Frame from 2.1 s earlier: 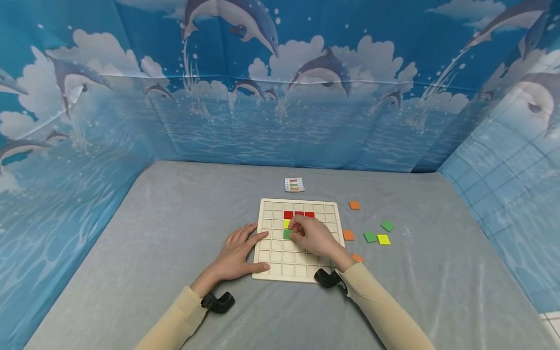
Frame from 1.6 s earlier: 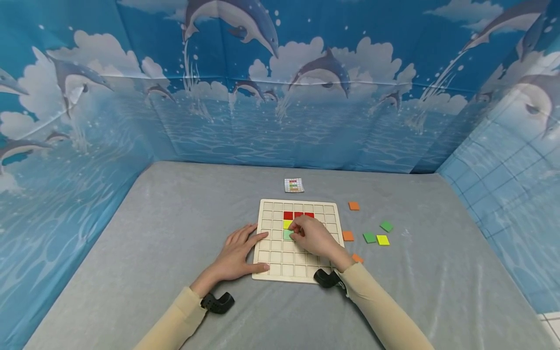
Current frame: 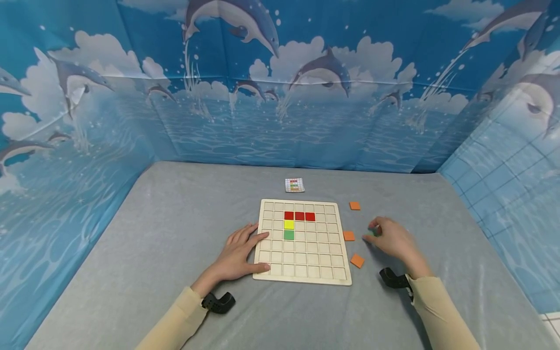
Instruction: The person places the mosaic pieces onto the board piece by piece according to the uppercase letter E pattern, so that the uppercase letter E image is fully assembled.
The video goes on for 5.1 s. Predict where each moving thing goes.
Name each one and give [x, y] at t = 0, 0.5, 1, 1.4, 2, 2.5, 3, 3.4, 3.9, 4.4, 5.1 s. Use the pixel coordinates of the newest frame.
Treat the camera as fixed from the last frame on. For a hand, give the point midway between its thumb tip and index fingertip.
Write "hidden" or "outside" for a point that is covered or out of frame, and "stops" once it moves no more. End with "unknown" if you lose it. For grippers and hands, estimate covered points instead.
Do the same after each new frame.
green square tile: [370, 237] [371, 237] [365, 235] [360, 234] [338, 232] [314, 233] [302, 235] stops
right hand: [375, 235] [380, 241] [373, 238] [370, 234] [348, 232] [324, 234] [313, 235] [310, 234] [310, 234] [310, 233] [330, 231]

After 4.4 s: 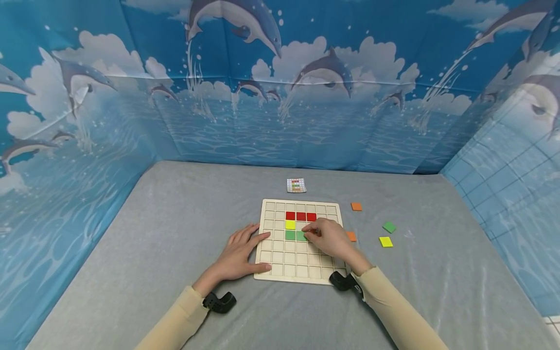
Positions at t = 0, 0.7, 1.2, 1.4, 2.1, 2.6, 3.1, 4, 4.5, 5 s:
green square tile: [389, 227] [389, 227] [389, 227] [389, 227] [389, 228] [389, 228] [382, 228] [329, 230] [319, 234] [314, 235]
right hand: [312, 233] [331, 231] [372, 220] [381, 221] [398, 229] [398, 230] [391, 226] [339, 230] [328, 233] [323, 234]

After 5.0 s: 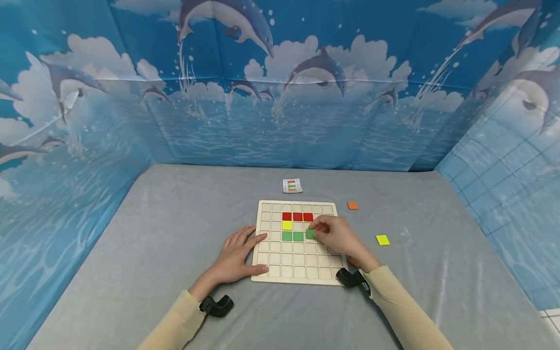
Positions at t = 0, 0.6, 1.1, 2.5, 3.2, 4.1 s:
right hand: [319, 233] [317, 234] [318, 235] [382, 239] [390, 248] [380, 241]

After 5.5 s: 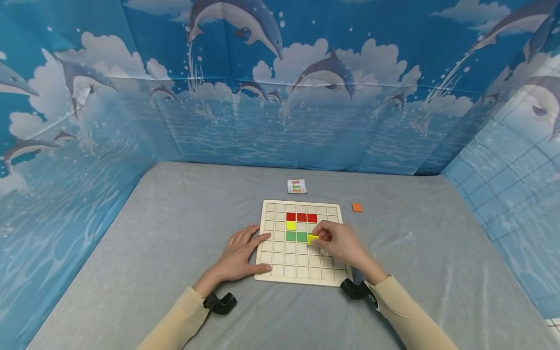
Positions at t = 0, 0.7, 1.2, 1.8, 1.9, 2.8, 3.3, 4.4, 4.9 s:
yellow square tile: [312, 239] [292, 246] stops
right hand: [321, 241] [301, 246] [300, 246] [300, 244] [300, 244] [302, 251] [326, 248] [364, 259] [368, 259]

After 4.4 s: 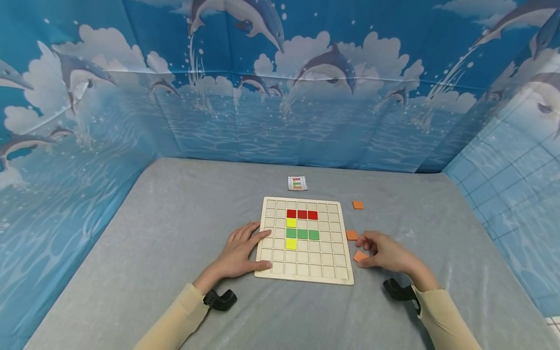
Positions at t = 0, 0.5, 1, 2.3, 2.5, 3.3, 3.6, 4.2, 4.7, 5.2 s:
orange square tile: [360, 257] [360, 253] [363, 250] [303, 250] [294, 252] stops
right hand: [365, 256] [369, 256] [370, 249] [313, 251] [304, 253] [300, 253] [300, 253] [312, 252] [347, 235] [360, 235]

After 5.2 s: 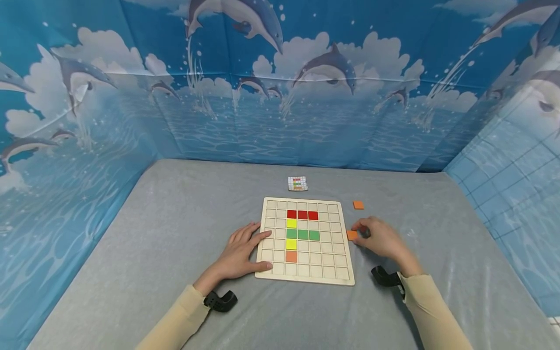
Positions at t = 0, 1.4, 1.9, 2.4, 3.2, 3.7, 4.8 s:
orange square tile: [353, 234] [355, 231] [330, 236] [311, 251] [303, 257] stops
right hand: [361, 236] [364, 232] [340, 238] [322, 253] [313, 257] [314, 257] [363, 204]

